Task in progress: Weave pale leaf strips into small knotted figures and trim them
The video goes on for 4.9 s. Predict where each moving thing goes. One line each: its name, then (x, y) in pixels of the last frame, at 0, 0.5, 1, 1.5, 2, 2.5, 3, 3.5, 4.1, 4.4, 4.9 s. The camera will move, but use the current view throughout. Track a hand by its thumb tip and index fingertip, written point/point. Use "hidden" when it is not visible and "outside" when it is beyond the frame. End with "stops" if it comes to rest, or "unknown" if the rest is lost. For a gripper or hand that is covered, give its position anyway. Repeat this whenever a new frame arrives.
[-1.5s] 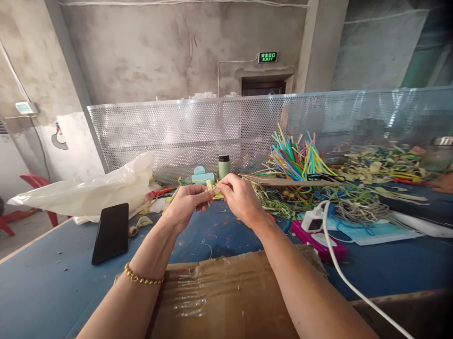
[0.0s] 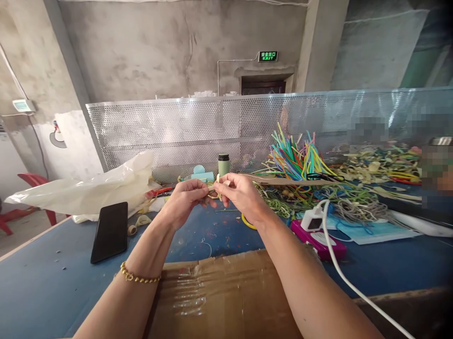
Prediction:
left hand: (214, 190)/(210, 194) (218, 189)/(219, 194) (221, 190)/(218, 197) (216, 182)/(215, 196) (219, 189)/(211, 199) (209, 180)/(209, 189) (215, 185)/(208, 196) (212, 186)/(208, 196) (218, 187)/(214, 196) (218, 189)/(211, 199) (218, 184)/(217, 191)

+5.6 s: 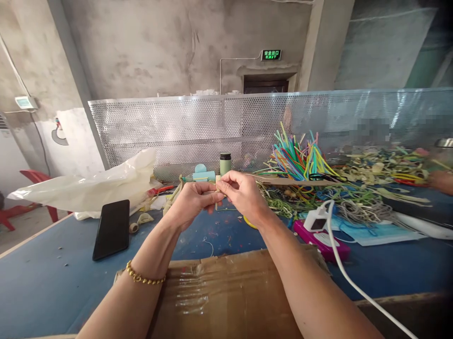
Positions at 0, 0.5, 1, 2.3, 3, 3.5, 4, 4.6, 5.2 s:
left hand: (227, 194)/(225, 197) (224, 193)/(221, 197) (223, 193)/(218, 198) (213, 182)/(219, 187) (211, 180)/(215, 180) (211, 186)/(211, 192) (214, 188)/(212, 194) (211, 187)/(213, 191) (220, 182)/(219, 180)
right hand: (216, 179)/(221, 190) (216, 180)/(221, 190) (217, 178)/(219, 191) (219, 179)/(221, 190) (216, 183)/(221, 186) (214, 186)/(216, 189) (218, 192)/(218, 189) (219, 191)/(221, 189) (217, 177)/(213, 184)

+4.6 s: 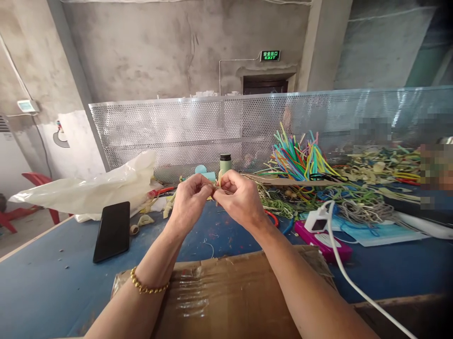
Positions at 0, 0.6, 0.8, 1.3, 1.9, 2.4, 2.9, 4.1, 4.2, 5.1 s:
left hand: (210, 188)/(212, 192) (219, 183)/(218, 181) (219, 186)/(218, 184) (225, 193)/(221, 192) (218, 186)/(217, 175) (211, 192)/(213, 169) (213, 192)/(216, 170) (225, 186)/(225, 190) (225, 187)/(224, 192) (222, 181)/(230, 193)
right hand: (218, 193)/(221, 190) (216, 178)/(212, 185) (216, 178)/(215, 185) (217, 184)/(220, 190) (217, 181)/(221, 185) (216, 193)/(216, 192) (218, 192)/(218, 189) (217, 178)/(220, 186) (217, 180)/(220, 187) (224, 176)/(225, 183)

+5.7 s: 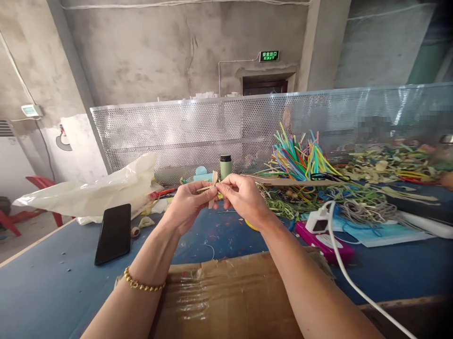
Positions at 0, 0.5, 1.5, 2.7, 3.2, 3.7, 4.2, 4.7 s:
pale knotted leaf strip figure: (214, 186) (213, 184) (215, 191) (214, 190) (218, 197) (218, 199) (218, 193) (217, 190)
left hand: (220, 189)/(222, 193) (219, 188)/(219, 193) (221, 186)/(224, 192) (217, 191)/(218, 192) (225, 194)/(229, 198) (230, 196)/(228, 201) (222, 191)/(228, 193) (219, 189)/(222, 189)
right hand: (214, 183)/(221, 194) (217, 182)/(225, 194) (217, 179)/(222, 190) (222, 175)/(222, 184) (215, 185)/(223, 191) (217, 182)/(224, 190) (221, 174)/(223, 183) (215, 186)/(222, 195)

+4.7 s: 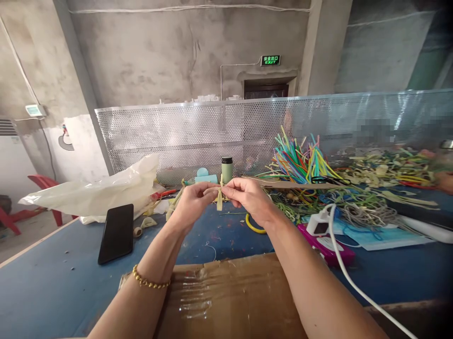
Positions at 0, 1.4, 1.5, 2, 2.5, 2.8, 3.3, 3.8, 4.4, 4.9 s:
left hand: (223, 191)/(226, 191) (222, 193)/(224, 199) (222, 193)/(224, 199) (225, 194)/(223, 200) (224, 191)/(226, 198) (226, 191)/(225, 200) (220, 187)/(223, 185) (221, 186)/(221, 189) (220, 189)/(216, 191) (229, 196)/(224, 197)

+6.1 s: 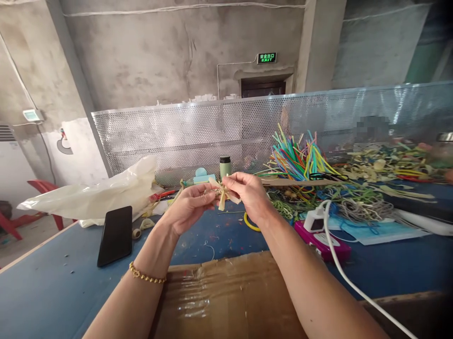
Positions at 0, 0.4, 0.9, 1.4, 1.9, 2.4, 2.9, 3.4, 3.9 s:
pale knotted leaf strip figure: (222, 191) (215, 186) (213, 184) (213, 185) (216, 186) (216, 188) (218, 188) (216, 186) (218, 189)
left hand: (220, 195)/(224, 194) (214, 190)/(211, 193) (216, 188)/(217, 194) (217, 188)/(217, 190) (218, 187)/(219, 195) (218, 190)/(215, 206) (219, 190)/(221, 199) (219, 189)/(222, 197) (223, 189)/(222, 191)
right hand: (220, 178)/(226, 185) (222, 181)/(217, 173) (218, 185)/(219, 191) (215, 188)/(217, 189) (220, 187)/(221, 192) (221, 188)/(224, 193) (223, 183)/(226, 191) (224, 179)/(222, 186) (221, 186)/(224, 192)

